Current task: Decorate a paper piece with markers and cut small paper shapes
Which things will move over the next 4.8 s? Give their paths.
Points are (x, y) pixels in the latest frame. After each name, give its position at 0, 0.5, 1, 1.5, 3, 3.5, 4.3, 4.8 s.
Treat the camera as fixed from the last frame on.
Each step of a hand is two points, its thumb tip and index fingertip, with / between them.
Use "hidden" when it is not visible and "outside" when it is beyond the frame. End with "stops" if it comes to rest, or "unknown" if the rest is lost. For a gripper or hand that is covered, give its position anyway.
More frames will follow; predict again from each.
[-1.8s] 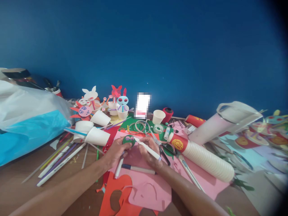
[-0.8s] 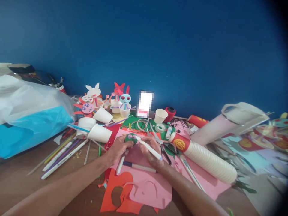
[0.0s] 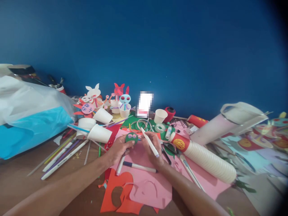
white marker with lavender cap: (150, 143) (149, 143) (155, 140) (154, 146) (153, 146) stops
right hand: (144, 140)/(145, 134) (142, 139)/(143, 134) (148, 136)/(146, 129) (144, 141)/(142, 138) (144, 142)/(141, 139) (142, 143)/(140, 141) (142, 143)/(140, 141) (143, 141)/(142, 139)

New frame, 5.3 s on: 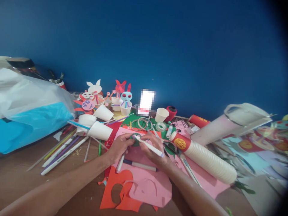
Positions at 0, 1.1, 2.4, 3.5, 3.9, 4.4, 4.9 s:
white marker with lavender cap: (151, 148) (154, 137) (148, 150) (150, 146) (158, 134) (152, 140) (150, 141)
green paper face with pink eyes: (135, 140) (134, 135) (136, 139) (136, 139) (135, 136) stops
right hand: (142, 143)/(141, 141) (149, 134)/(149, 130) (140, 144)/(139, 142) (142, 141)/(142, 137) (152, 131)/(152, 127) (146, 136)/(144, 132) (143, 139)/(143, 134)

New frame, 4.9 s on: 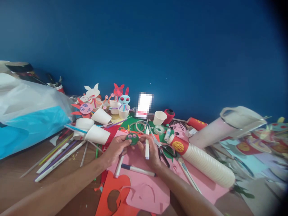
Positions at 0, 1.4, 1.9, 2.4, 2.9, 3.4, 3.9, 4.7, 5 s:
white marker with lavender cap: (147, 145) (144, 134) (133, 145) (135, 143) (135, 144) (133, 146) (134, 147) (143, 155) (143, 155)
green paper face with pink eyes: (132, 139) (125, 115) (123, 113) (124, 113) (128, 117) (129, 119) (130, 121) (138, 126) (138, 131)
left hand: (133, 140)/(135, 139) (125, 119)/(124, 119) (125, 117)/(124, 117) (126, 117)/(124, 118) (128, 119)/(126, 121) (131, 122)/(129, 124) (133, 124)/(129, 126) (138, 130)/(139, 127) (138, 133)/(138, 131)
right hand: (140, 143)/(141, 138) (137, 149)/(133, 139) (136, 151)/(131, 140) (137, 146)/(136, 146) (136, 147)/(135, 147) (135, 149)/(132, 148) (134, 148)/(133, 150) (145, 132)/(143, 137) (144, 133)/(143, 137)

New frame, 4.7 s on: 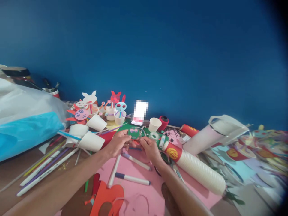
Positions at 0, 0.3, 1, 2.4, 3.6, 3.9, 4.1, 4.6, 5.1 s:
white marker with lavender cap: (137, 162) (137, 162) (137, 162) (137, 162) (137, 162) (137, 162) (130, 158) (132, 157) (150, 147)
green paper face with pink eyes: (134, 133) (134, 138) (135, 138) (135, 139) (129, 134) stops
left hand: (133, 137)/(135, 134) (133, 140)/(133, 138) (131, 140)/(130, 142) (132, 140)/(130, 142) (128, 138)/(128, 141) (128, 138)/(127, 141) (128, 138)/(126, 140) stops
right hand: (141, 139)/(139, 144) (139, 140)/(139, 144) (140, 139)/(140, 145) (140, 141)/(140, 146) (140, 140)/(137, 143) (135, 147)/(135, 152) (132, 158)/(133, 160) (135, 157)/(133, 157) (149, 137)/(144, 133)

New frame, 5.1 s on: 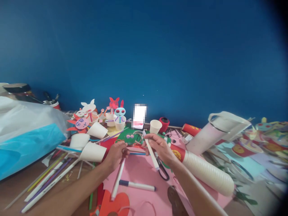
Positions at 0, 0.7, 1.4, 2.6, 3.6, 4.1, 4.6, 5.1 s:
white marker with lavender cap: (151, 151) (155, 148) (152, 151) (166, 167) (161, 171) (162, 170) (146, 177) (146, 161)
green paper face with pink eyes: (130, 139) (133, 141) (136, 144) (148, 155) (135, 156) (134, 158) stops
left hand: (129, 143)/(126, 146) (132, 146)/(131, 148) (134, 148)/(135, 153) (136, 151)/(134, 155) (132, 154)/(129, 160) (131, 154)/(130, 158) (138, 152)/(140, 156) (134, 151)/(137, 147)
right hand: (149, 140)/(144, 137) (147, 140)/(147, 137) (143, 145)/(143, 141) (156, 155)/(155, 151) (151, 170)/(150, 162) (154, 159)/(151, 158) (142, 164)/(135, 161) (147, 156)/(144, 147)

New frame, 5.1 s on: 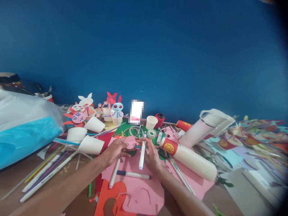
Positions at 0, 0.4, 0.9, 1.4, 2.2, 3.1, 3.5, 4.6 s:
white marker with lavender cap: (143, 153) (143, 152) (145, 150) (141, 141) (136, 160) (136, 164) stops
small pink paper circle: (130, 142) (128, 139) (121, 150) (121, 158) hidden hidden hidden hidden
black-handled scissors: (161, 154) (161, 154) (161, 154) (161, 154) (161, 154) (161, 154) (153, 155) (146, 153)
left hand: (131, 144)/(134, 141) (128, 137)/(132, 138) (120, 147)/(120, 151) (119, 165)/(125, 155) (113, 154)/(116, 143) (115, 159)/(119, 146) (115, 160)/(121, 152) (116, 161)/(122, 156)
right hand: (143, 149)/(141, 141) (143, 148)/(141, 140) (141, 149)/(140, 146) (145, 145)/(143, 144) (141, 159)/(140, 157) (135, 169)/(137, 168) (150, 144)/(151, 145) (151, 155)/(154, 156)

